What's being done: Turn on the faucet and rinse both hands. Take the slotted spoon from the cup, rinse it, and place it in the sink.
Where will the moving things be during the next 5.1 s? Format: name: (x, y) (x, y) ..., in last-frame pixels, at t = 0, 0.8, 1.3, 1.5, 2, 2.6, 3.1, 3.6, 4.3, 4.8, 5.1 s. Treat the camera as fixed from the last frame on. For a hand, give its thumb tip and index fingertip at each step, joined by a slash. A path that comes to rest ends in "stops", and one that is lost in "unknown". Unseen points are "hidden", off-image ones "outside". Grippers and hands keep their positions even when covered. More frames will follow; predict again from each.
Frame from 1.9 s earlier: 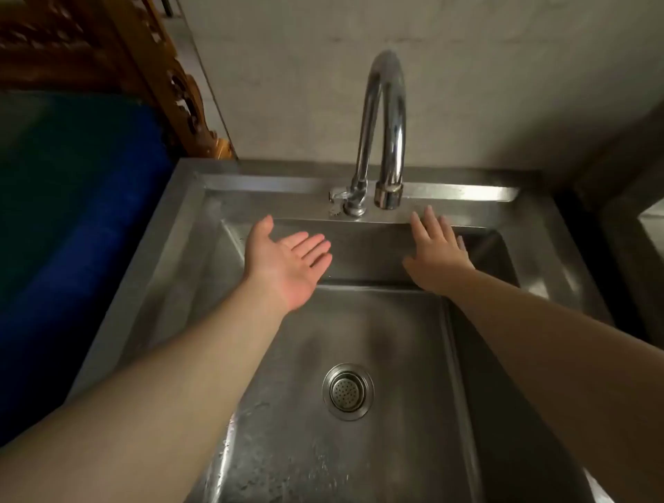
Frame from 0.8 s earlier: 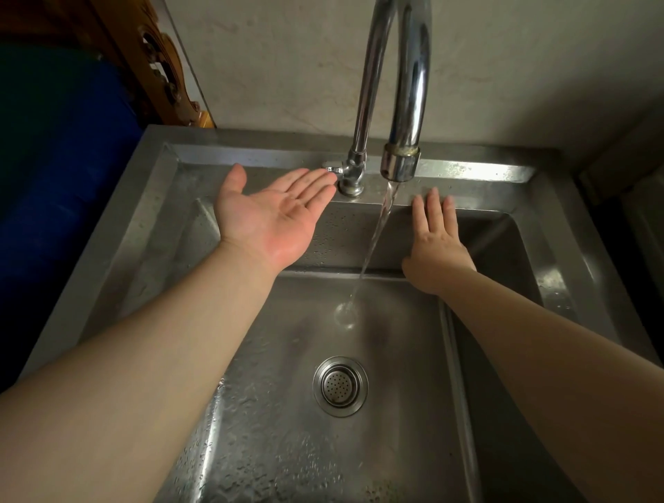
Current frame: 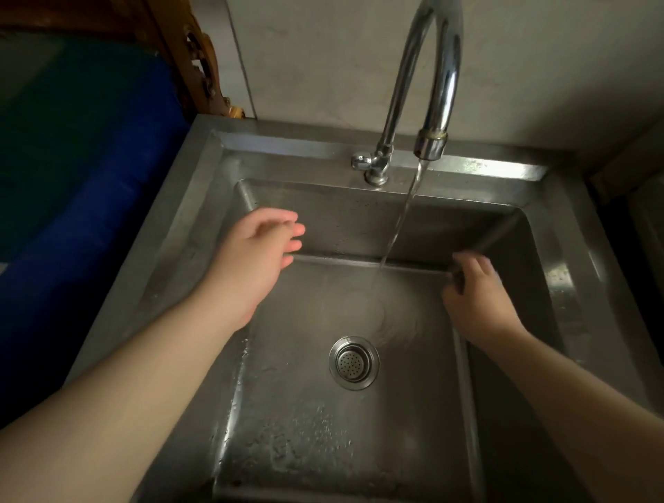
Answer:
twisted metal bar spoon with fork end: hidden outside outside outside outside outside outside outside (505, 281) (455, 286) (410, 230)
right hand: (451, 288)/(455, 259) outside outside outside outside outside outside outside (537, 285)/(523, 283) (470, 301)/(453, 314) (408, 230)/(400, 232)

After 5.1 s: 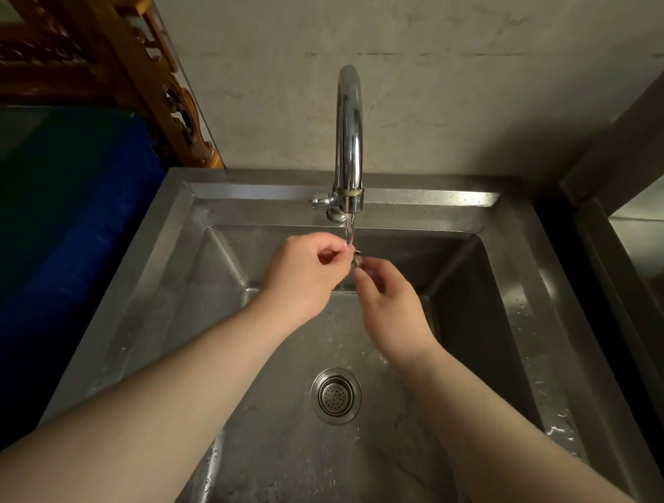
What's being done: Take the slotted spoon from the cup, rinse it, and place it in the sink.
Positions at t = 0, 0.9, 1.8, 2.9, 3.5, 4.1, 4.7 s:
twisted metal bar spoon with fork end: (360, 268) (356, 291) (344, 260) (376, 314) (344, 330) (373, 381) (375, 386)
left hand: (349, 251)/(355, 255) (354, 241)/(358, 257) (300, 252)/(301, 252) (330, 278)/(323, 270) (287, 304)/(271, 274) (221, 327)/(205, 297) (224, 329)/(209, 298)
right hand: (355, 269)/(351, 270) (356, 292)/(340, 299) (362, 261)/(363, 267) (388, 320)/(383, 328) (343, 337)/(343, 348) (375, 395)/(373, 399) (374, 394)/(377, 398)

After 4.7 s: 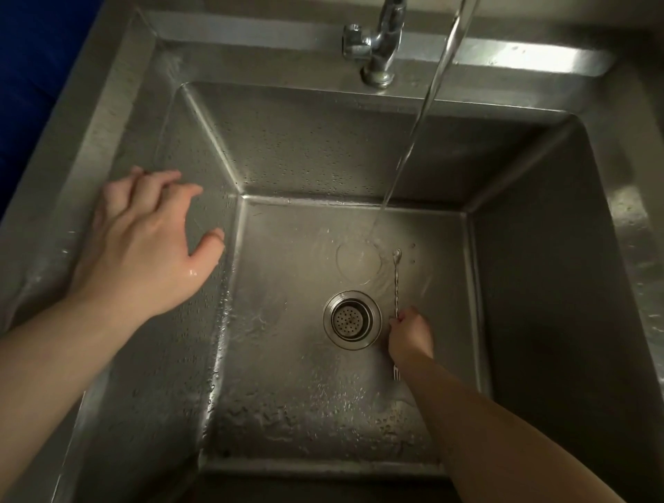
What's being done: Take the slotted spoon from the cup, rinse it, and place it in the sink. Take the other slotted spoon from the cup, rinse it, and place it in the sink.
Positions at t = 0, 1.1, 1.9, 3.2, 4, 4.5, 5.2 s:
twisted metal bar spoon with fork end: (396, 311) (425, 324) stops
twisted metal bar spoon with fork end: hidden hidden hidden outside outside (570, 182) (525, 219)
left hand: (216, 233)/(191, 190) (4, 197)/(9, 153) unknown
right hand: (395, 320)/(398, 324) (299, 298)/(289, 293) unknown

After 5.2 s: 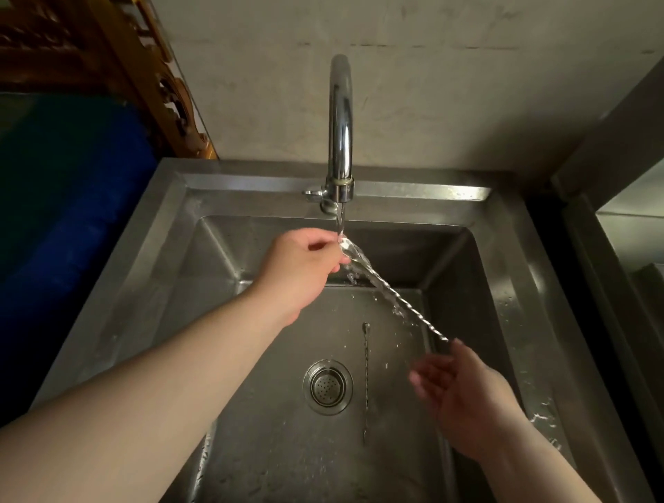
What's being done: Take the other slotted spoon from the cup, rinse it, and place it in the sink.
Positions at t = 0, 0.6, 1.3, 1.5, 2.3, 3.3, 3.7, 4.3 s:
twisted metal bar spoon with fork end: (410, 308) (364, 310) (341, 290) (333, 268) (335, 266) (374, 267) (390, 327) (342, 336)
left hand: (338, 245)/(350, 242) (336, 233)/(346, 233) (352, 241)/(355, 257) (326, 215)/(331, 218) (328, 274)/(329, 275) (328, 306)/(328, 296) (348, 253)/(342, 248) (325, 256)/(318, 240)
right hand: (447, 338)/(424, 357) (341, 235)/(329, 265) (340, 262)/(323, 278) (343, 296)/(329, 303) (342, 248)/(342, 250) (412, 234)/(406, 243) (416, 382)/(420, 383) (343, 351)/(336, 362)

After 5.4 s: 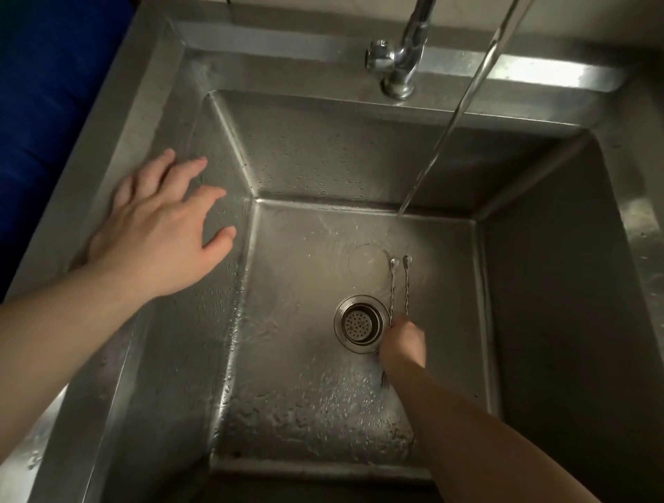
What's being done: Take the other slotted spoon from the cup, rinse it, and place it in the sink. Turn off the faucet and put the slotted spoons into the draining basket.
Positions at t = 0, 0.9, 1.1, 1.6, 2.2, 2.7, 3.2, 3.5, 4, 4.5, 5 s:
twisted metal bar spoon with fork end: (407, 311) (407, 311) (407, 311) (407, 311) (407, 311) (407, 311) (407, 311) (457, 332) (462, 335) (575, 364) hidden
twisted metal bar spoon with fork end: (392, 314) (393, 334) (393, 334) (393, 334) (393, 334) (393, 334) (393, 334) (397, 325) (380, 323) (391, 301) hidden
left hand: (233, 230)/(218, 193) (230, 233)/(220, 201) (226, 236)/(216, 204) (228, 233)/(220, 203) (225, 236)/(219, 206) (234, 240)/(218, 198) (394, 333)/(384, 334) (402, 335)/(390, 344) (370, 339)/(370, 343) (381, 329)/(379, 331) outside
right hand: (405, 334)/(394, 329) (329, 279)/(326, 272) (302, 148)/(311, 93) (330, 112)/(335, 68) (329, 138)/(331, 102) (367, 241)/(370, 213) (417, 328)/(419, 331) (406, 331)/(412, 332) (420, 350)/(415, 350) (422, 333)/(425, 336) outside

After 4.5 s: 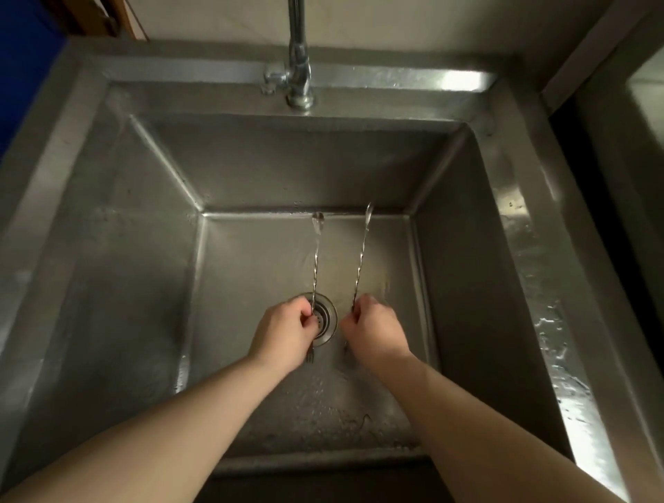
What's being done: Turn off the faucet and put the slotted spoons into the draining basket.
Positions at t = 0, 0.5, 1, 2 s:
twisted metal bar spoon with fork end: (314, 287) (587, 158) hidden outside
left hand: (313, 316)/(311, 318) (498, 283)/(493, 301) unknown
right hand: (351, 315)/(354, 318) (590, 306)/outside unknown

